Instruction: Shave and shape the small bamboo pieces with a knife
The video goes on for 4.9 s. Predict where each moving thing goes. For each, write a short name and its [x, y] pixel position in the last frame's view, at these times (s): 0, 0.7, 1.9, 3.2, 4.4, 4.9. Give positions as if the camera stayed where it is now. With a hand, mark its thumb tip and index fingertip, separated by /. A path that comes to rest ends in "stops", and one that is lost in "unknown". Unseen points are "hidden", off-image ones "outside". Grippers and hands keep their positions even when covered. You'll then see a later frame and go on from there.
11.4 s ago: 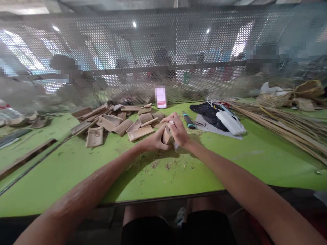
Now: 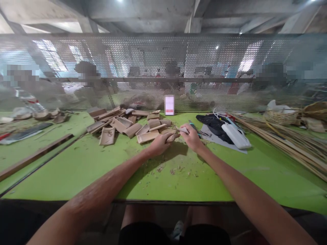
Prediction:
folded grey sandpaper: [183, 130] [177, 132] [173, 133] [174, 134] [175, 135] [179, 133]
left hand: [172, 140]/[177, 135] [173, 138]/[174, 137] [173, 138]/[171, 141] stops
right hand: [181, 132]/[180, 131] [173, 132]/[172, 137] [173, 132]/[175, 137] [174, 133]/[174, 138] [172, 132]/[171, 136] [174, 131]/[174, 137]

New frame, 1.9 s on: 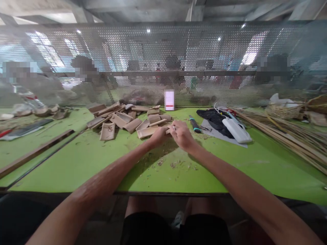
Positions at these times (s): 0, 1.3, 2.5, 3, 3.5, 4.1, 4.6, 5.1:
folded grey sandpaper: [173, 127] [175, 129] [176, 130] [179, 128] [181, 127] [183, 127] [182, 124] [178, 128]
left hand: [174, 133]/[172, 135] [172, 134]/[173, 135] [171, 135]/[169, 137] [174, 133]/[171, 137] [173, 134]/[172, 137] [173, 132]/[174, 132] [174, 131]/[176, 130] [174, 132]/[172, 135]
right hand: [174, 126]/[175, 132] [174, 128]/[175, 133] [173, 127]/[172, 131] [175, 126]/[175, 132] [175, 126]/[176, 132] [177, 126]/[177, 133] [179, 123]/[175, 124] [174, 125]/[170, 126]

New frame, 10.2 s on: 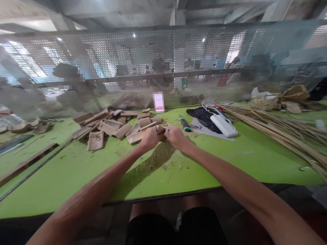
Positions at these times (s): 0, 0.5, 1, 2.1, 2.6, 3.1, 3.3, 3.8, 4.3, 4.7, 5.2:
folded grey sandpaper: [167, 129] [165, 129] [172, 127] [175, 125] [171, 130] [165, 131] [168, 131] [166, 131] [165, 132] [166, 131] [169, 128]
right hand: [165, 130]/[164, 133] [164, 130]/[162, 132] [169, 126]/[167, 132] [174, 123]/[176, 122] [166, 131]/[166, 130] [163, 131]/[160, 126] [166, 131]/[165, 129] [166, 131]/[164, 129] [162, 131]/[158, 127] [164, 130]/[157, 126] [167, 127]/[162, 126]

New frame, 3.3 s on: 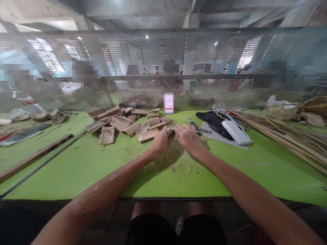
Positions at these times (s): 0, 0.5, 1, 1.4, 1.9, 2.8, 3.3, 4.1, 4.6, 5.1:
right hand: [175, 133]/[174, 131] [175, 133]/[173, 131] [172, 133]/[168, 129] [174, 133]/[167, 128] [177, 130]/[172, 128] [175, 131]/[170, 130] [173, 131]/[169, 132] [173, 131]/[169, 133] [175, 132]/[173, 136] [175, 132]/[173, 136]

